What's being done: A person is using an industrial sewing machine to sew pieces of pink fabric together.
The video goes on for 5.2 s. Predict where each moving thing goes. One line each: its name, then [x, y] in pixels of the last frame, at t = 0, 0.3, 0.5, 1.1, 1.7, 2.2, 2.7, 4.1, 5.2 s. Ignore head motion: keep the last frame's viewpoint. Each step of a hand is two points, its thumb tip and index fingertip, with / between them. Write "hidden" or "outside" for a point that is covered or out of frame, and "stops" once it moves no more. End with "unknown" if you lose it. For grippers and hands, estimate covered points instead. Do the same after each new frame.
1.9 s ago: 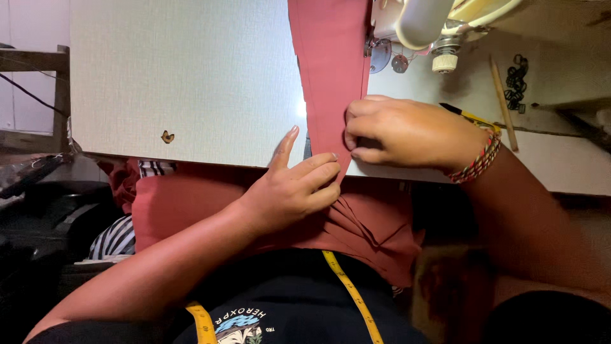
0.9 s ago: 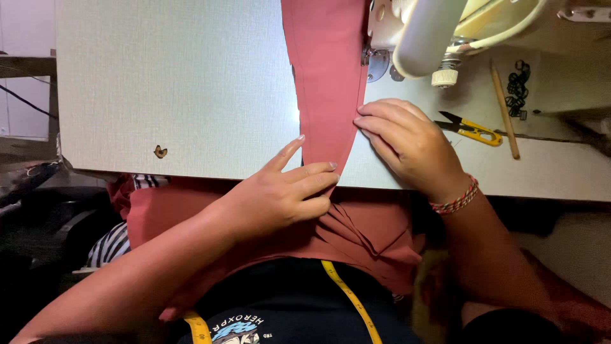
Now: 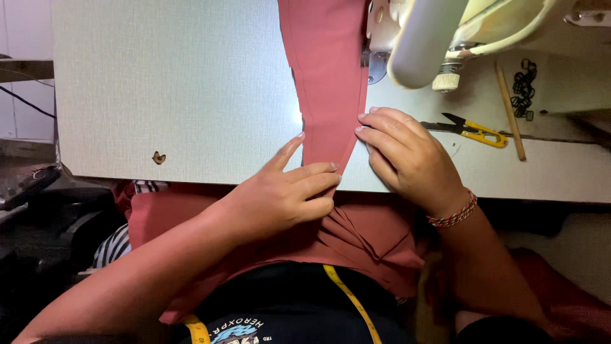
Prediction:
narrow pink fabric piece: [327, 72] [328, 63] [328, 54] [330, 43] [332, 28] [332, 28] [333, 22] outside outside
left hand: [325, 186]/[316, 203] [329, 174]/[326, 185] [330, 165]/[330, 172] [333, 149]/[333, 162] [347, 134]/[350, 126] [336, 133]/[347, 130] [331, 127]/[354, 112] [338, 92]/[352, 61] [219, 22]/outside
right hand: [371, 144]/[358, 131] [375, 128]/[360, 115] [377, 119]/[361, 103] [374, 125]/[362, 112] [383, 120]/[366, 103] [372, 144]/[360, 134] [381, 130]/[365, 117] [423, 121]/[401, 98] outside

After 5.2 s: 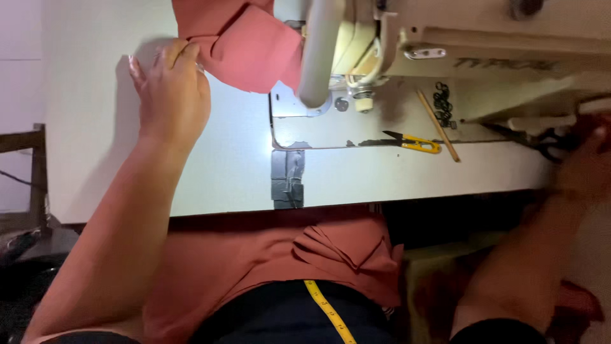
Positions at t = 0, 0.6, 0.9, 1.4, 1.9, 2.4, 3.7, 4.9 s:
narrow pink fabric piece: [243, 43] [233, 66] [233, 66] [233, 66] [233, 66] [225, 6] [240, 64] [240, 64]
wide pink fabric panel: hidden hidden hidden hidden hidden hidden outside [136, 339]
stack of pink fabric pieces: [267, 250] [267, 250] [233, 259] [231, 267] [226, 265] [203, 279] outside outside
left hand: [189, 75]/[200, 53] [173, 232]/[189, 226] [121, 249]/[112, 228] [106, 260]/[111, 248] [102, 267]/[106, 238] [108, 262]/[109, 235] [96, 304]/[86, 259] [125, 318]/[95, 273]
right hand: [602, 128]/[603, 126] [349, 227]/[338, 213] [328, 223]/[352, 220] [361, 230]/[361, 219] [363, 225]/[364, 207] [181, 66]/[178, 26] outside/[112, 335] [133, 311]/[132, 308]

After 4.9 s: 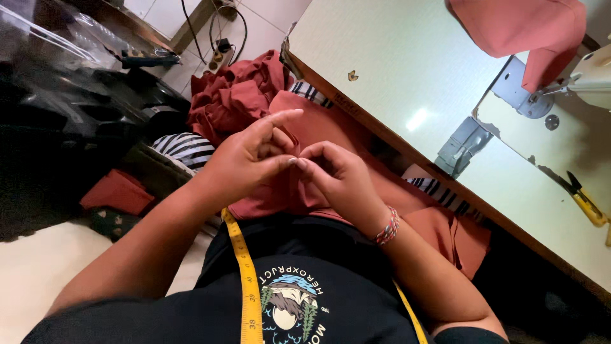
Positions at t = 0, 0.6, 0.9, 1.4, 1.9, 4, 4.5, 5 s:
wide pink fabric panel: [286, 182] [294, 175] [308, 148] [364, 133] [368, 182] outside outside outside
left hand: [292, 160]/[296, 112] [285, 158]/[297, 120] [242, 161]/[258, 148] [295, 151]/[302, 104] [317, 156]/[343, 154] [525, 232]/[553, 207] [497, 185]/[534, 119] [494, 89]/[550, 67]
right hand: [300, 160]/[299, 158] [316, 152]/[311, 154] [366, 129]/[362, 133] [420, 128]/[415, 127] [446, 238]/[440, 215] unknown

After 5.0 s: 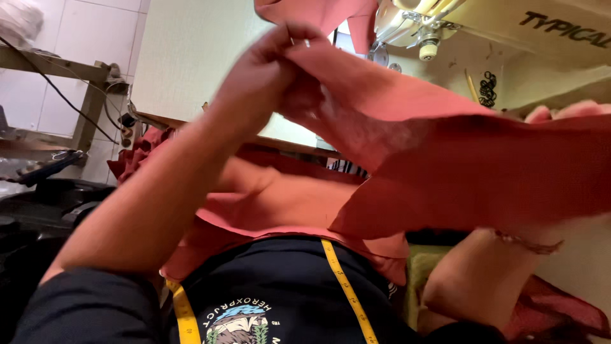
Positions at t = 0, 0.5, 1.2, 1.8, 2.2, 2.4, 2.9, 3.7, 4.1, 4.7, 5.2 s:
wide pink fabric panel: [439, 153] [363, 106] [363, 96] [382, 123] [229, 138] [268, 148] [299, 130] [322, 134] [318, 133] [314, 129] [320, 138]
left hand: [292, 75]/[317, 42] [288, 43]/[291, 14] [294, 121]/[295, 108] [313, 120]/[313, 122] [103, 64]/[120, 54] outside/[185, 5] [277, 38]/[307, 43] [343, 56]/[351, 68] [341, 58]/[347, 68] [348, 61]/[336, 68] [349, 117]/[356, 91]
right hand: outside [479, 127]/[476, 115] [343, 139]/[342, 133] [428, 144]/[434, 131] [451, 233]/[441, 220] [434, 243]/[423, 230] [406, 188]/[401, 181] [380, 129]/[381, 127] [366, 108]/[367, 110] [364, 120]/[358, 103] [362, 123]/[362, 110]

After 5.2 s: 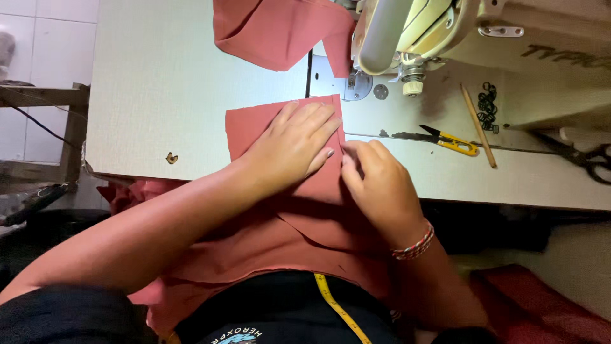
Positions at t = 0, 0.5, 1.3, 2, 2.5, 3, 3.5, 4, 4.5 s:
wide pink fabric panel: [301, 177] [307, 172] [307, 168] [310, 159] [308, 152] [315, 179] [305, 173] [311, 181] [298, 172]
left hand: [332, 150]/[338, 121] [336, 141]/[348, 114] [338, 133]/[351, 111] [338, 121]/[349, 100] [293, 224]/[263, 233] [282, 213]/[293, 214] [266, 155]/[266, 140] [329, 129]/[320, 90] [346, 152]/[348, 120]
right hand: [346, 159]/[346, 143] [369, 116]/[355, 96] [369, 112]/[356, 91] [376, 118]/[364, 104] [364, 182]/[371, 181] [382, 228]/[390, 222] [351, 228]/[359, 223] [357, 223]/[368, 226] [359, 223]/[357, 224]

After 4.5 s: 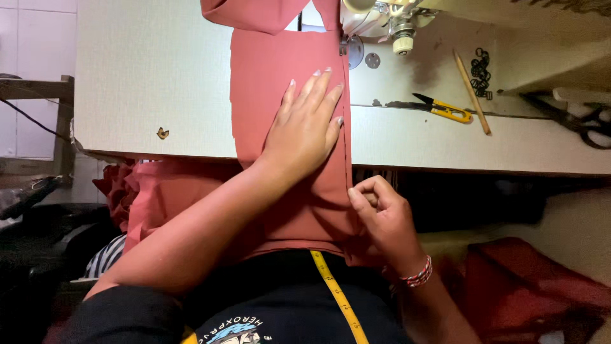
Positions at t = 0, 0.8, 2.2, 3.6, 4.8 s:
wide pink fabric panel: [291, 143] [290, 135] [293, 111] [278, 92] [293, 112]
yellow measuring tape: [340, 296] [340, 296] hidden [337, 218] [361, 164]
left hand: [339, 122]/[340, 89] [337, 146]/[345, 137] [334, 113]/[336, 101] [308, 168]/[338, 133] [300, 9]/outside
right hand: [354, 193]/[353, 195] [343, 202]/[345, 161] [348, 163]/[345, 128] [331, 248]/[313, 228] [341, 170]/[338, 163]

